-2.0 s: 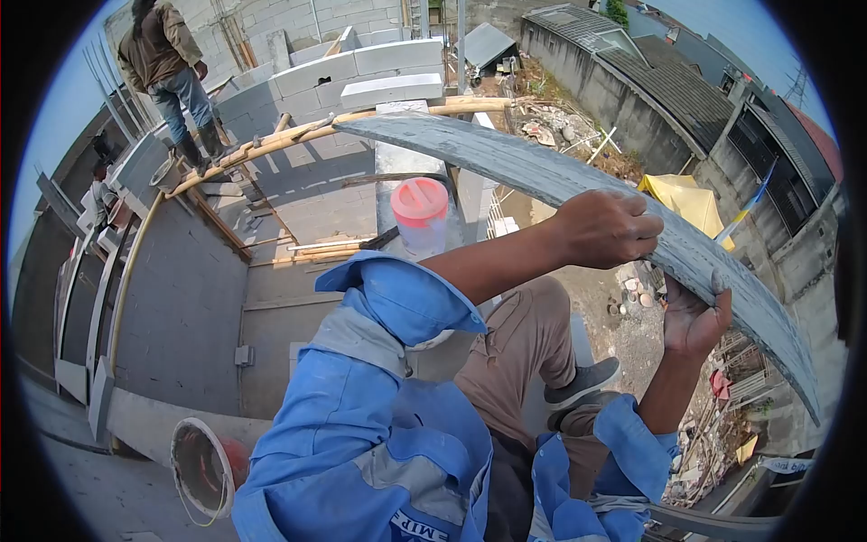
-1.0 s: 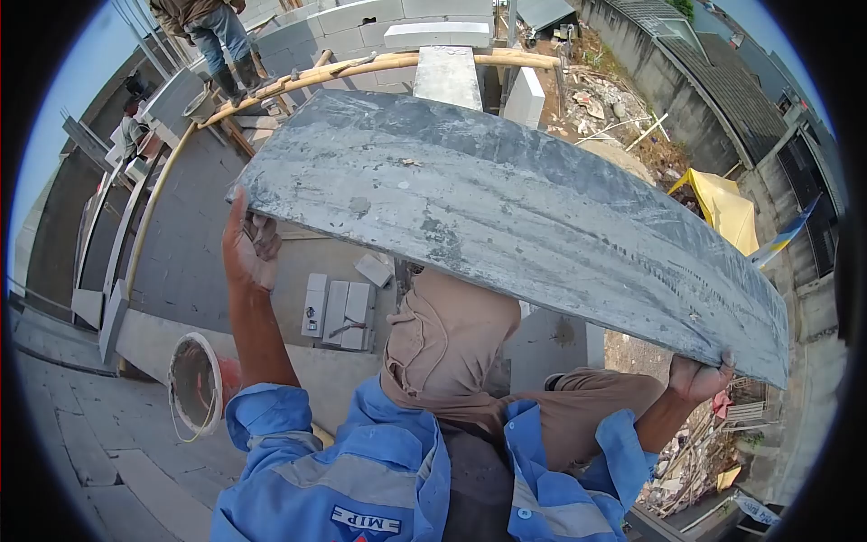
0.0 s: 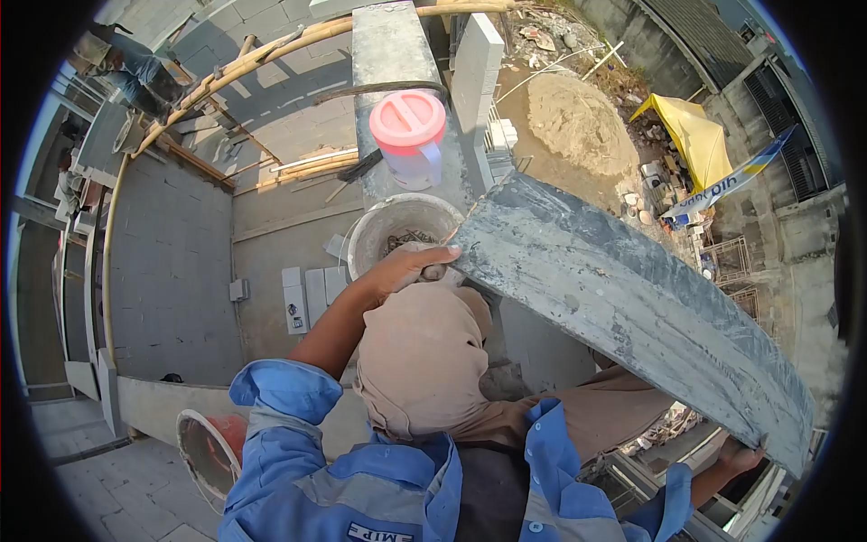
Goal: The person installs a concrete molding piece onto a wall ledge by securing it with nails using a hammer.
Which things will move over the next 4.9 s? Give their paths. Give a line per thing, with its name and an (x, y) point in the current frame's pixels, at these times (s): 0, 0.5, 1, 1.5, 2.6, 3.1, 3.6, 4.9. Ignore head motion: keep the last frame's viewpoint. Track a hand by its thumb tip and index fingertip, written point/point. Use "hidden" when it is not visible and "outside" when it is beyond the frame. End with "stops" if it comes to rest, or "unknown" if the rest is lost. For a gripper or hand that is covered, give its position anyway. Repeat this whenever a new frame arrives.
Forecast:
long grey board: (650, 309) (650, 320) (662, 316) (642, 385) (656, 387) (647, 389) (643, 385) (638, 382)
claw hammer: (382, 306) (370, 301) (358, 296) (358, 258) (354, 247) stops
left hand: (456, 253)/(455, 263) (332, 273)/(326, 284) (360, 271)/(372, 278) (357, 239)/(363, 253) (501, 319)/(498, 277) (503, 311)/(493, 279) (488, 322)/(487, 284) (502, 309)/(493, 264)
right hand: (762, 435)/(761, 415) (758, 421)/(756, 405) (755, 429)/(755, 411) (742, 479)/(744, 462) (724, 492)/(719, 482) (722, 496)/(724, 484) (722, 488)/(724, 477) (709, 493)/(711, 479)

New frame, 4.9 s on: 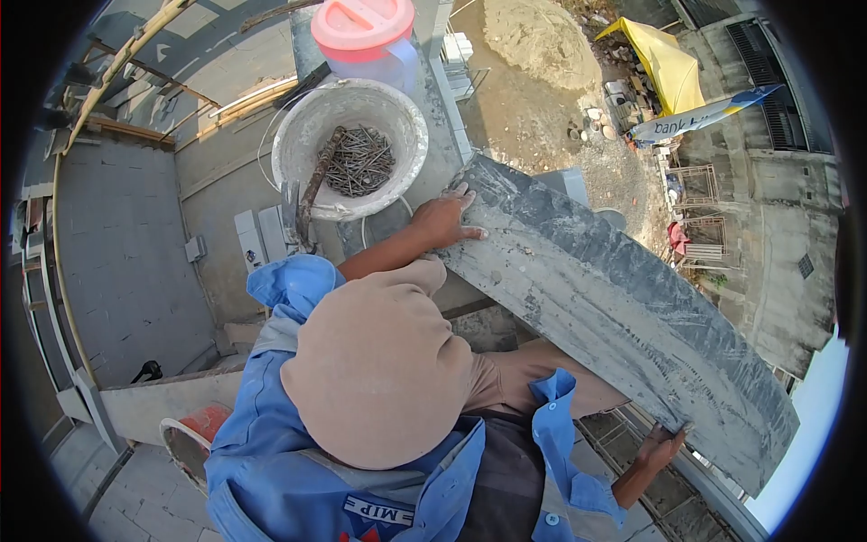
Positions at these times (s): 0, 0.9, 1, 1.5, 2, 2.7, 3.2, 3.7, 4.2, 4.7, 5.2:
long grey board: (616, 309) (623, 302) (630, 285) (602, 242) (631, 274) (641, 277) stops
claw hammer: (312, 191) (312, 191) (312, 191) (311, 204) (298, 168) (567, 232) (571, 226) stops
left hand: (482, 239)/(469, 191) (474, 238)/(468, 200) (466, 246)/(464, 219) (467, 227)/(464, 202) (463, 224)/(461, 201) (395, 222)/(396, 227) (443, 233)/(447, 229) (499, 159)/(500, 143) (514, 161)/(516, 151) (509, 163)/(511, 152) (508, 170)/(509, 154)
right hand: (685, 428)/(687, 414) (529, 297)/(527, 268) (429, 203)/(417, 174) (320, 196)/(296, 191) (306, 170)/(297, 155) (561, 239)/(571, 227) (569, 230)/(580, 218) (563, 236)/(577, 221) (566, 234)/(575, 218) (567, 237)/(579, 221) (571, 239)/(587, 235)

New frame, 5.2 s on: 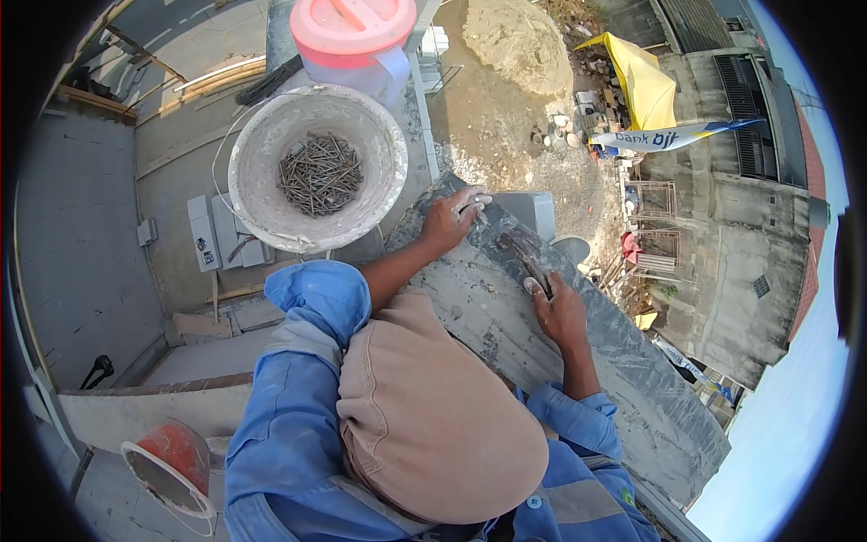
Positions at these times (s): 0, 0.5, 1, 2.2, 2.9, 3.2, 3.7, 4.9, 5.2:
claw hammer: (532, 267) (520, 250) (516, 233) (521, 255) (521, 240) (517, 209) (513, 218) (498, 209) (509, 196)
left hand: (478, 207)/(481, 189) (475, 210)/(476, 180) (475, 211)/(474, 173) (470, 198)/(472, 187) (467, 198)/(463, 169) (464, 198)/(457, 166) (466, 198)/(456, 167) (466, 201)/(444, 165) (464, 203)/(444, 162)
right hand: (532, 285)/(547, 279) (528, 275)/(540, 263) (519, 253)/(530, 243) (528, 279)/(540, 271) (537, 270)/(552, 260) (529, 241)/(537, 220) (530, 248)/(534, 223) (513, 242)/(518, 219) (524, 235)/(528, 216)

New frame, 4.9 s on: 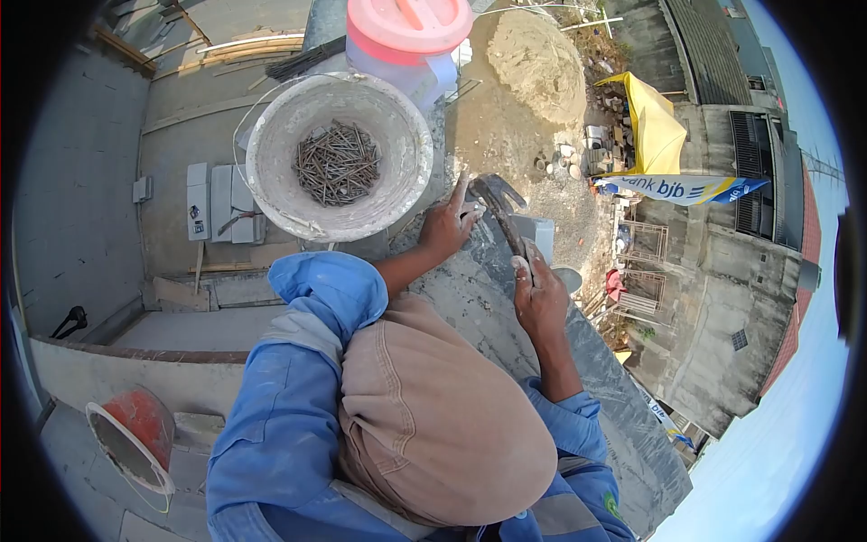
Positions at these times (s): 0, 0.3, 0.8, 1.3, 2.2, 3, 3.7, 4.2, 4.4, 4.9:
long grey board: (580, 350) (580, 350) (580, 350) (599, 383) (598, 382) (579, 363) (577, 352) (556, 338) stops
claw hammer: (509, 230) (523, 220) (532, 263) (559, 266) (551, 249) (540, 248) (534, 245) (516, 251) (509, 245) (523, 226)
left hand: (474, 217)/(460, 178) (472, 218)/(460, 175) (474, 216)/(476, 207) (454, 215)/(451, 209) (446, 207)/(444, 200) (459, 208)/(457, 203) stops
right hand: (518, 264)/(526, 242) (531, 259)/(536, 242) (541, 298)/(545, 287) (561, 292)/(562, 297) (555, 266)/(566, 270) (546, 266)/(553, 272) (540, 265)/(550, 268) (524, 275)/(536, 258) (516, 272)/(526, 250) (536, 261)/(544, 228)

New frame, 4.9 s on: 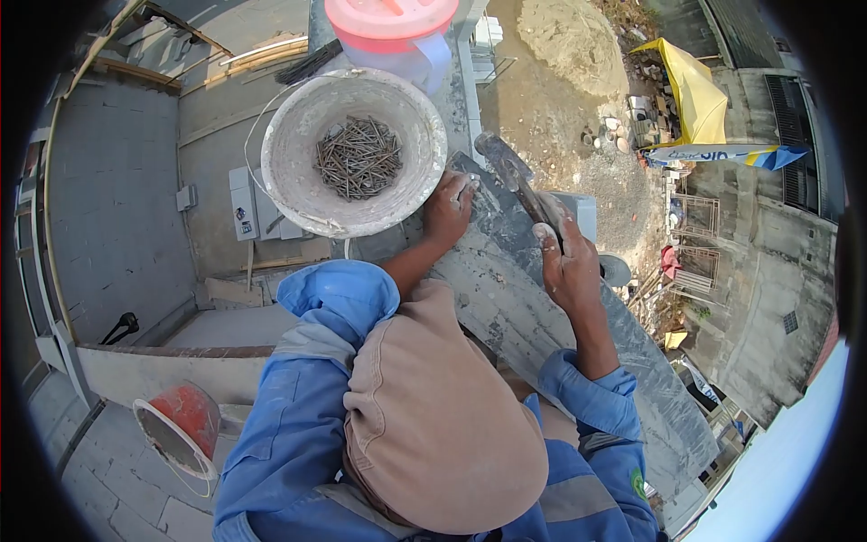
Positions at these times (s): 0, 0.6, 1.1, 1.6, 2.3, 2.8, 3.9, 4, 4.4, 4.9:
claw hammer: (528, 198) (515, 203) (524, 197) (522, 209) (514, 201) (509, 200) (506, 199) (503, 206) (502, 199) (507, 207)
right hand: (546, 233)/(550, 198) (526, 234)/(529, 204) (537, 230)/(542, 207) (537, 241)/(540, 214) (524, 234)/(528, 212) (521, 234)/(526, 214) (520, 229)/(525, 212) (518, 229)/(526, 217) (526, 229)/(531, 206) (519, 242)/(525, 220)

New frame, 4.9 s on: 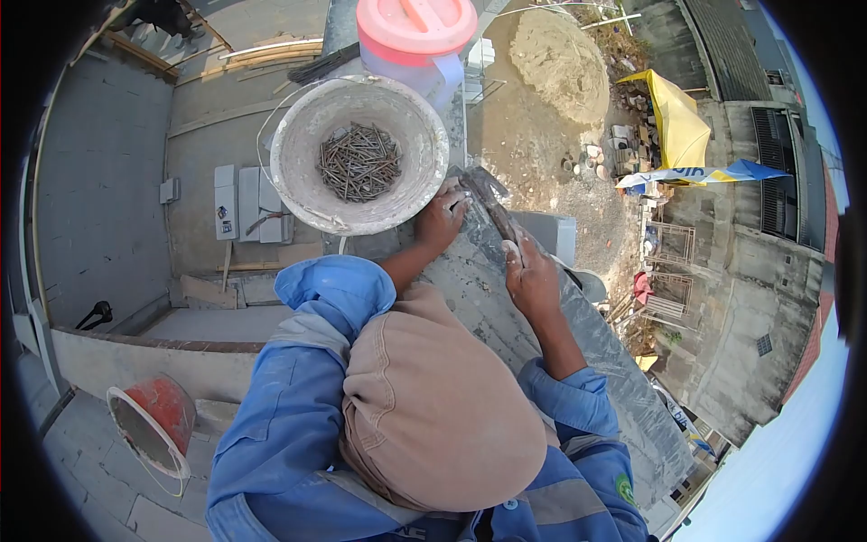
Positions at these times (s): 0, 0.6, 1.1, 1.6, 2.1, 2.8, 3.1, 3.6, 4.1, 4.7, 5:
claw hammer: (500, 220) (530, 234) (545, 211) (532, 205) (513, 243) (544, 328) (540, 332) (539, 330) (540, 331) (542, 331) (564, 339)
left hand: (465, 207)/(463, 199) (478, 224)/(454, 176) (478, 223)/(439, 164) (480, 223)/(442, 166) (481, 223)/(459, 171) (449, 235)/(454, 217) (360, 166)/(363, 149) (354, 135)/(352, 120) (360, 168)/(350, 162) (382, 170)/(379, 172) (386, 165)/(377, 165)
right hand: (509, 252)/(516, 232) (529, 267)/(534, 240) (543, 255)/(545, 237) (532, 247)/(537, 227) (519, 273)/(526, 260) (547, 357)/(556, 350) (542, 359)/(552, 349) (539, 361)/(548, 350) (541, 360)/(550, 349) (546, 359)/(549, 349) (560, 362)/(558, 357)

